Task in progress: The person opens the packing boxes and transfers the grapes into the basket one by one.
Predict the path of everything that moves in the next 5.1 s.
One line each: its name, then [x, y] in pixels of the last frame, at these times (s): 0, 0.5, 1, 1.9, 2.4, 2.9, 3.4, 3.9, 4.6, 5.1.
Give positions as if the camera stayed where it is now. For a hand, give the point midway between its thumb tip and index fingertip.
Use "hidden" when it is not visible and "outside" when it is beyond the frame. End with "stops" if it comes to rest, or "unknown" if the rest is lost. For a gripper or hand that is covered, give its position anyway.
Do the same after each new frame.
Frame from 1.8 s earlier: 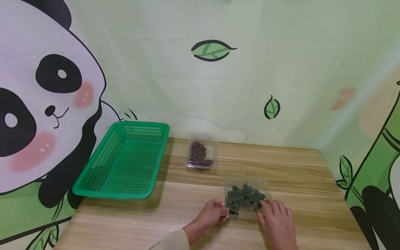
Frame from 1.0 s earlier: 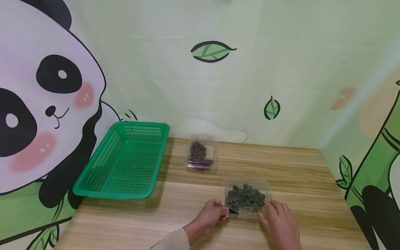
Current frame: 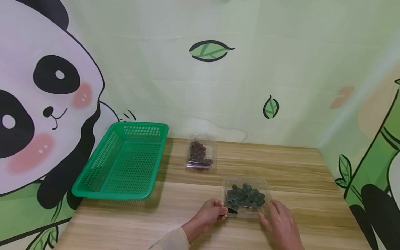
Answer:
clear plastic clamshell box: [247, 196] [248, 196] [248, 196] [249, 196] [249, 195] [249, 193] [249, 192] [249, 189] stops
right hand: [255, 201] [265, 198] [266, 192] [267, 179] [265, 172] [266, 170] [264, 166] [260, 164] [259, 168] [258, 168]

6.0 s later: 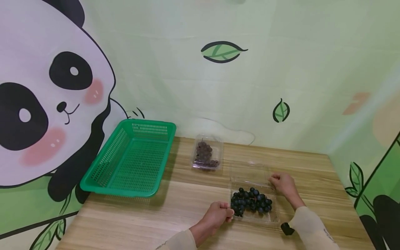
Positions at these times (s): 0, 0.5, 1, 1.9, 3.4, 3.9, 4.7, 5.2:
right hand: [262, 177] [261, 176] [262, 175] [266, 173] [270, 190] [269, 192] [268, 198] [268, 198]

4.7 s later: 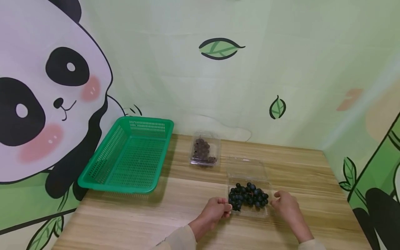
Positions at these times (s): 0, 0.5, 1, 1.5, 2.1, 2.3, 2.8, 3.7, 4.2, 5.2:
left hand: [227, 198] [226, 199] [227, 198] [224, 196] [232, 189] [235, 186] [249, 181] [260, 186] [260, 190] [257, 195]

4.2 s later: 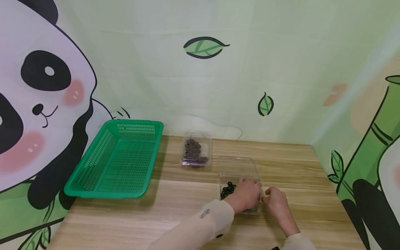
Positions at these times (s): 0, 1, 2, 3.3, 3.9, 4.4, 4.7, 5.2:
bunch of black grapes: [240, 194] [240, 194] [240, 196] [241, 200] [244, 200] [248, 198] [251, 196] [252, 191]
left hand: [252, 188] [249, 192] [251, 197] [251, 191] [252, 183] [254, 180] [255, 177] [253, 171]

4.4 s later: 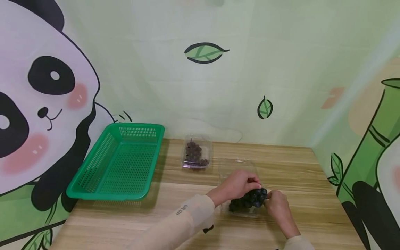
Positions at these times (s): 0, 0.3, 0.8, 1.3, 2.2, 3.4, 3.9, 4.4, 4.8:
bunch of black grapes: [249, 199] [251, 198] [253, 192] [253, 185] [254, 174] [251, 172] [242, 171] [230, 168] [221, 166]
left hand: [254, 182] [255, 179] [253, 173] [254, 165] [256, 154] [253, 153] [244, 152] [231, 150] [222, 147]

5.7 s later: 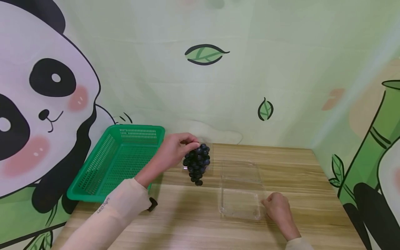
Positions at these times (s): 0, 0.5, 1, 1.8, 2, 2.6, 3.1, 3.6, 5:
bunch of black grapes: [197, 162] [181, 161] [167, 159] [143, 156] [139, 156] [121, 156] [107, 158] [94, 161] [100, 153]
left hand: [198, 143] [182, 142] [166, 139] [142, 136] [136, 136] [117, 136] [101, 137] [88, 140] [95, 135]

